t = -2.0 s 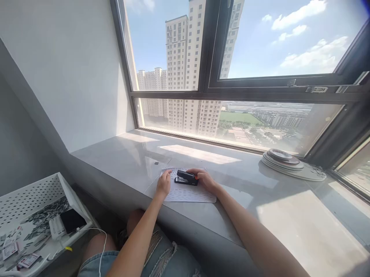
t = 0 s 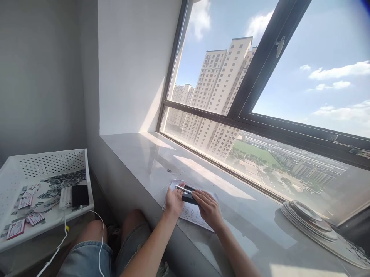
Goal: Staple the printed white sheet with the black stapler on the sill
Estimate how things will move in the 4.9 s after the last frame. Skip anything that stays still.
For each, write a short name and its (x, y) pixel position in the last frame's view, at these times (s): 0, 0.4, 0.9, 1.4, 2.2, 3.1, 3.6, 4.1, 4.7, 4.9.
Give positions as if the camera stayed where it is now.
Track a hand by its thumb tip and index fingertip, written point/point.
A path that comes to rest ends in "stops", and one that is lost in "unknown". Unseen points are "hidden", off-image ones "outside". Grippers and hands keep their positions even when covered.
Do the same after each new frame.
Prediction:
black stapler: (190, 195) (189, 194) (204, 189) (201, 194) (199, 194) (202, 196) stops
left hand: (170, 186)/(181, 181) (170, 186)/(180, 181) (176, 186)/(178, 184) (186, 187)/(186, 190) (196, 190)/(201, 197) (193, 187)/(198, 197) (197, 190)/(199, 200) (191, 186)/(194, 195) (169, 172)/(172, 171) (168, 172)/(170, 173)
right hand: (199, 202)/(189, 194) (199, 203)/(187, 198) (205, 194)/(206, 189) (201, 195)/(203, 188) (194, 200)/(192, 200) (230, 198)/(230, 200) (228, 200)/(229, 199) (228, 200)/(232, 196) (228, 193)/(226, 196) (227, 192)/(224, 199)

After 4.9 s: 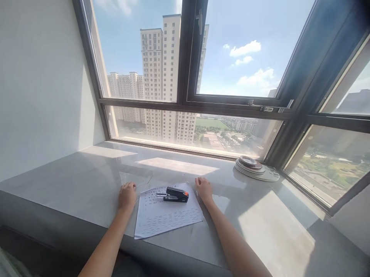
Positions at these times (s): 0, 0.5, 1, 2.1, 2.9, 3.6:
small strip of staples: (134, 184) (130, 181) (157, 191) hidden hidden hidden
left hand: (133, 187)/(136, 187) (133, 181)/(134, 183) (158, 188)/(157, 191) (164, 196)/(166, 194) (165, 198)/(167, 197) (158, 201)/(160, 193)
right hand: (197, 179)/(196, 185) (197, 178)/(199, 186) (173, 199)/(173, 187) (174, 201)/(174, 194) stops

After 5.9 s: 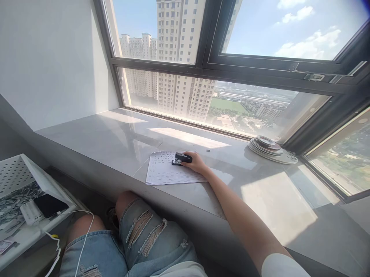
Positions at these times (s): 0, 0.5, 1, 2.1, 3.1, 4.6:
black stapler: (182, 159) (183, 159) (182, 157) (194, 152) (193, 160) (193, 160)
printed white sheet: (173, 169) (173, 169) (173, 169) (173, 169) (156, 168) hidden
right hand: (182, 163)/(181, 157) (181, 163)/(180, 156) (180, 160)/(180, 151) (196, 151)/(192, 145) (190, 152)/(193, 161) (189, 154)/(191, 162)

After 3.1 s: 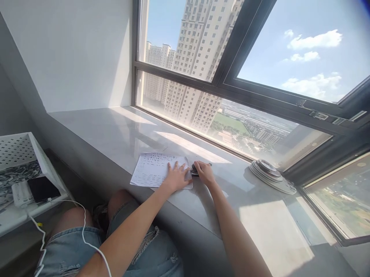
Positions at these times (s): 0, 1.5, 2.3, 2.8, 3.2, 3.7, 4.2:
black stapler: (196, 170) (194, 171) (198, 169) (196, 160) (182, 168) (196, 173) (158, 162)
printed white sheet: (161, 172) hidden (161, 171) (171, 176) (183, 181) stops
right hand: (195, 162)/(196, 171) (193, 164)/(193, 172) (195, 170)/(197, 169) (195, 160)/(198, 164) (181, 168)/(186, 170) (194, 174)/(198, 175) (215, 168)/(214, 171)

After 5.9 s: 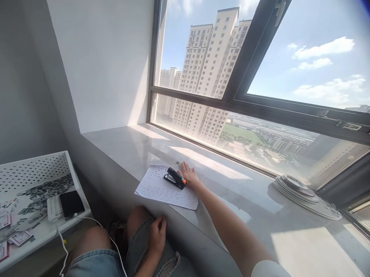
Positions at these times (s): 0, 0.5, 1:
black stapler: (175, 178) (175, 178) (208, 189)
left hand: (166, 215)/(165, 227) (169, 215)/(167, 227) (203, 210)/(206, 210)
right hand: (178, 170)/(181, 162) (206, 180)/(207, 171) (212, 188)/(210, 184)

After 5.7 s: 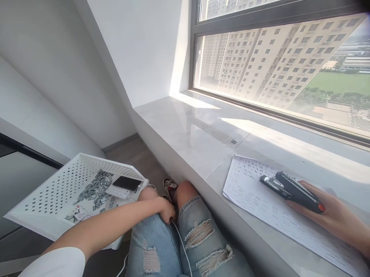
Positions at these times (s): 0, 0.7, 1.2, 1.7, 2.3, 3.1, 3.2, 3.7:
black stapler: hidden (291, 188) (288, 187) (289, 187) (289, 184) (293, 189) (292, 187) (298, 191)
white charging cable: (175, 223) (165, 232) (146, 250) (146, 250) hidden hidden hidden hidden
white perforated cart: (81, 199) (81, 199) (97, 200) (119, 202) stops

